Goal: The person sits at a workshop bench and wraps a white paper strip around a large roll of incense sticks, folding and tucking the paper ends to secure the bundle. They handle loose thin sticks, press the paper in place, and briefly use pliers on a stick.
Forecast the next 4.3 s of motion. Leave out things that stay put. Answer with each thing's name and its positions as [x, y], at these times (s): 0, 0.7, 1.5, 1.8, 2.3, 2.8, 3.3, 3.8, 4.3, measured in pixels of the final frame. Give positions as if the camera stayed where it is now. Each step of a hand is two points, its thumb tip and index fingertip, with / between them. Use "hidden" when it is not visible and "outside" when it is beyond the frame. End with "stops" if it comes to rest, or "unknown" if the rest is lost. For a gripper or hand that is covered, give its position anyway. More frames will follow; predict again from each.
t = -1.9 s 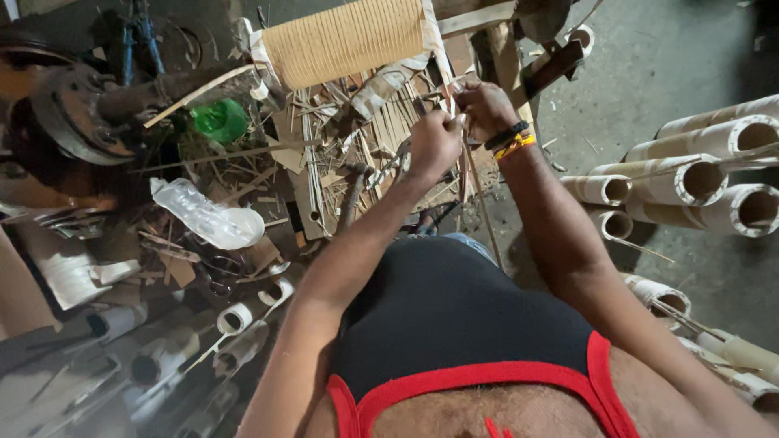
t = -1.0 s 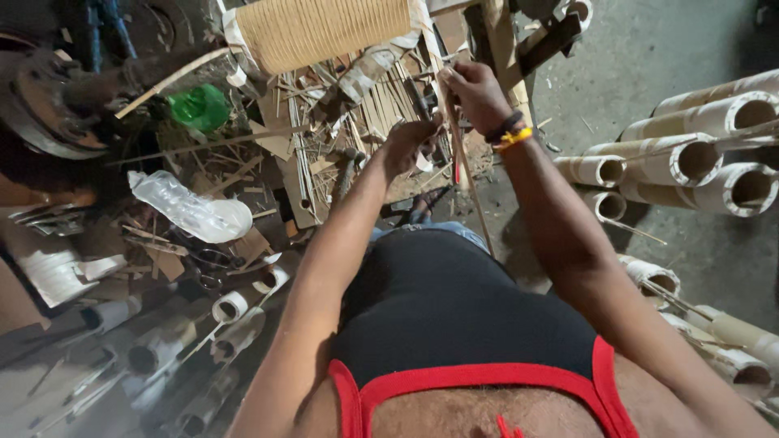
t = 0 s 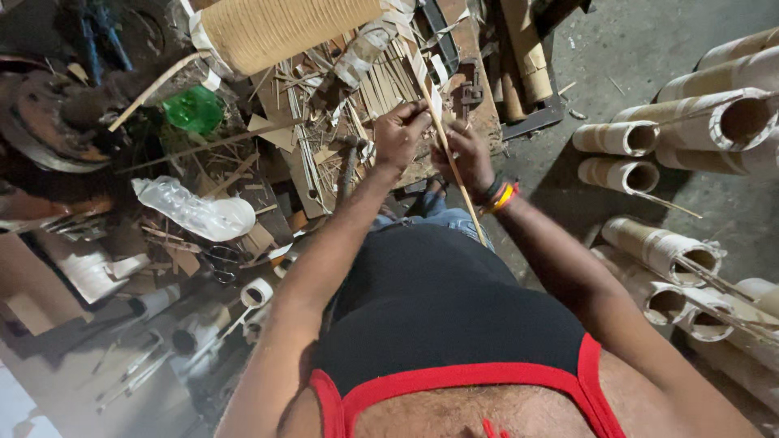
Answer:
white paper strip: [433, 117] [444, 114] [422, 132] [433, 152] [496, 143] [437, 135] [432, 183] [435, 170] [468, 195]
long thin tan stick: [446, 146] [447, 145] [446, 138] [449, 148] [441, 148] [446, 171] [448, 173] [453, 169] [455, 178]
left hand: [434, 107]/[436, 96] [434, 108]/[434, 95] [424, 153]/[419, 154] [442, 176]/[430, 178] [548, 168]/[532, 180] [442, 130]/[446, 115] [438, 160]/[435, 164] [437, 188]/[435, 186] [480, 215]/[470, 221]
right hand: [429, 139]/[431, 130] [471, 125]/[466, 121] [439, 107]/[438, 110] [443, 120]/[439, 108] [454, 130]/[440, 126] [445, 142]/[439, 165] [457, 175]/[460, 183] [462, 170]/[458, 163] [464, 193]/[452, 159]

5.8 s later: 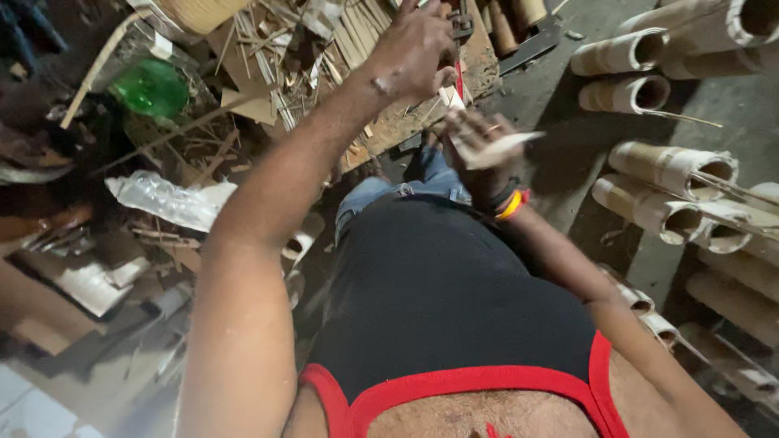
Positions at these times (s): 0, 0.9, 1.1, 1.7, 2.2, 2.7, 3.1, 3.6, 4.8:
white paper strip: [489, 148] [466, 124] [476, 108] [481, 105] [465, 128] [459, 160] [479, 114] [481, 123] [480, 161]
long thin tan stick: [450, 109] [482, 136] [482, 136] [474, 141] [475, 139] [484, 149] [489, 143] [497, 148] [497, 155]
left hand: [442, 72]/[445, 63] [479, 127]/[478, 133] [501, 100]/[515, 84] [473, 94]/[467, 82] [467, 91]/[463, 62] [472, 140]/[475, 136] [496, 107]/[508, 118] [470, 111]/[480, 112] [486, 152]/[492, 147]
right hand: [454, 134]/[452, 125] [504, 119]/[494, 91] [478, 109]/[474, 105] [500, 106]/[502, 95] [441, 164]/[453, 162] [459, 183]/[474, 182] [488, 129]/[473, 126] [495, 138]/[511, 136] [478, 188]/[493, 189]

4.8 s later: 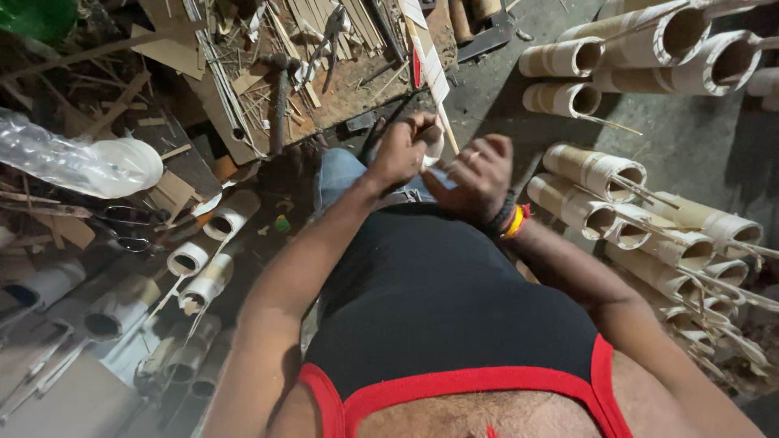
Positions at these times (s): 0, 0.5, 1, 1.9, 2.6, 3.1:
white paper strip: [433, 141] [451, 112] [446, 133] [471, 137] [445, 149] [441, 141]
left hand: [440, 132]/[446, 127] [472, 119]/[478, 122] [454, 135]/[446, 138] [461, 113]/[470, 104] [458, 134]/[434, 139] [459, 129]/[441, 120]
right hand: [432, 166]/[448, 168] [451, 121]/[453, 120] [441, 153]/[447, 158] [466, 139]/[457, 139] [445, 155]/[443, 156] [439, 162]/[439, 172]

